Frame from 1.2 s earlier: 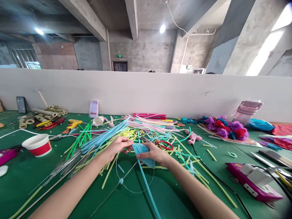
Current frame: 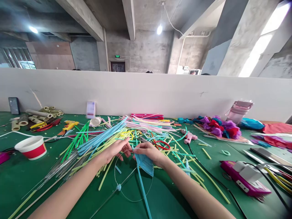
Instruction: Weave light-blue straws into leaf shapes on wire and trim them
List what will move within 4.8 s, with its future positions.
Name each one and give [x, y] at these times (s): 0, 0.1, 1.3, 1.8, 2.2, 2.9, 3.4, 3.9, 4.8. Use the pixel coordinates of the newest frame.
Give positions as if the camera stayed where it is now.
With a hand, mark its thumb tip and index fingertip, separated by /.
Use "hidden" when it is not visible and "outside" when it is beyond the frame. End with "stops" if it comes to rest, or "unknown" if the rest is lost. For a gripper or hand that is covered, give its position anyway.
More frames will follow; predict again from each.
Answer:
light-blue woven leaf on wire frame: [144, 162] [144, 163] [143, 163] [141, 162] [141, 162] [136, 144] [134, 142] [128, 133] [131, 131]
left hand: [132, 138]/[132, 151] [133, 142]/[132, 151] [135, 150]/[131, 154] [135, 149]/[131, 153] [135, 151]/[129, 154] [133, 146]/[130, 151] [133, 149]/[131, 150] [126, 138]/[125, 140] [126, 135]/[125, 137]
right hand: [134, 150]/[134, 153] [133, 151]/[133, 154] [135, 151]/[135, 148] [134, 147]/[135, 146] [133, 149]/[135, 146] [134, 144]/[135, 145] [133, 144]/[136, 145] [150, 157]/[151, 160] [158, 113]/[158, 117]

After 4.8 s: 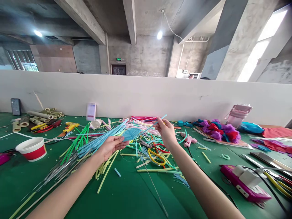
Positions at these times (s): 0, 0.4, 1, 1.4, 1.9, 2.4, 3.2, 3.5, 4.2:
light-blue woven leaf on wire frame: [131, 134] [116, 106] [126, 96] [128, 103] [131, 107] [130, 109] [130, 114] [130, 113] [130, 121]
left hand: [126, 137]/[125, 139] [113, 115]/[112, 117] [118, 103]/[119, 104] [120, 105]/[119, 108] [121, 109]/[121, 110] [121, 111]/[121, 111] [131, 118]/[129, 116] [132, 120]/[131, 117] [135, 125]/[134, 119]
right hand: [157, 117]/[158, 120] [148, 100]/[146, 104] [144, 104]/[144, 110] [150, 103]/[152, 107] [151, 106]/[150, 109] [164, 107]/[161, 108] [135, 118]/[134, 122] [135, 116]/[136, 120] [142, 119]/[140, 121]

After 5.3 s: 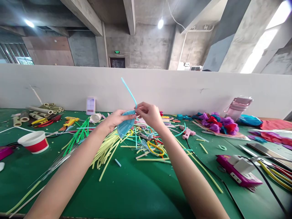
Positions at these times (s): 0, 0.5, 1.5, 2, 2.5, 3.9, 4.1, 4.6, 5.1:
light-blue woven leaf on wire frame: [126, 123] [126, 123] [126, 122] [117, 141] [121, 142] stops
scissors with red and yellow handles: [153, 143] [153, 143] [153, 143] [152, 143] [153, 142] [148, 134] [147, 133] stops
left hand: [137, 116]/[136, 115] [139, 117]/[136, 118] [137, 117]/[135, 116] [126, 137]/[127, 131] [131, 137]/[129, 132] [131, 139]/[129, 131] [131, 138]/[129, 133] stops
right hand: [136, 110]/[135, 110] [138, 107]/[136, 111] [136, 108]/[136, 111] [153, 147]/[152, 136] [154, 145]/[159, 141] [152, 139]/[150, 131] [152, 135]/[152, 131] [151, 132]/[153, 130] [150, 131]/[154, 129]

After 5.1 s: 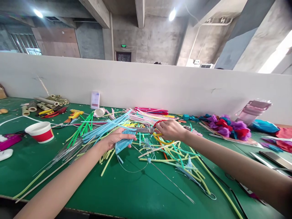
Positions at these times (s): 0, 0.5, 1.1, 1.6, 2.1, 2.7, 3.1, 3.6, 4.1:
light-blue woven leaf on wire frame: [125, 141] [125, 141] [133, 108] [138, 95] [138, 91] [151, 85] [155, 87] [147, 97] [119, 90]
scissors with red and yellow handles: [154, 131] [160, 131] [165, 144] stops
left hand: [135, 137]/[135, 131] [137, 138]/[135, 131] [143, 115]/[141, 111] [147, 100]/[142, 90] [142, 92]/[136, 87] [135, 80]/[136, 84] [140, 92]/[138, 97] [131, 80]/[149, 86] [119, 78]/[125, 70]
right hand: [155, 130]/[159, 128] [157, 134]/[165, 132] [145, 100]/[144, 109] [154, 92]/[153, 99] [158, 95]/[155, 100] [173, 89]/[168, 94] [176, 87]/[172, 92] [168, 88]/[164, 94] [177, 107]/[175, 105]

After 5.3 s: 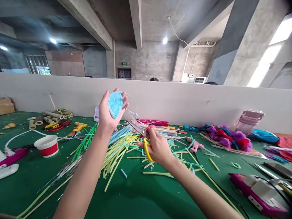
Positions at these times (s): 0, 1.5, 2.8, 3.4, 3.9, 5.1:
light-blue woven leaf on wire frame: [115, 104] [117, 108] [119, 107] stops
scissors with red and yellow handles: [144, 134] [136, 135] [142, 131] [142, 133] [142, 133] [140, 134]
left hand: [109, 90]/[119, 89] [107, 98]/[119, 95] [116, 95]/[119, 94] [115, 94]/[119, 89] [117, 96]/[121, 91] [115, 96]/[120, 91]

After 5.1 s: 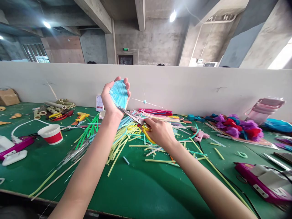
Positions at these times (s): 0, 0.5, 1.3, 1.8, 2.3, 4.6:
light-blue woven leaf on wire frame: [119, 94] [123, 95] [117, 102] [109, 119] [119, 129] [130, 123]
scissors with red and yellow handles: [142, 123] [145, 129] [147, 125] [154, 136] [154, 132] [154, 132]
left hand: [113, 80]/[118, 74] [118, 79]/[124, 78] [113, 94]/[115, 90] [106, 111]/[110, 109] [126, 120]/[126, 121] [126, 119]/[127, 121]
right hand: [143, 125]/[146, 124] [146, 128]/[148, 128] [140, 130]/[146, 128] [153, 140]/[156, 136] [148, 130]/[149, 130] [142, 127]/[139, 137]

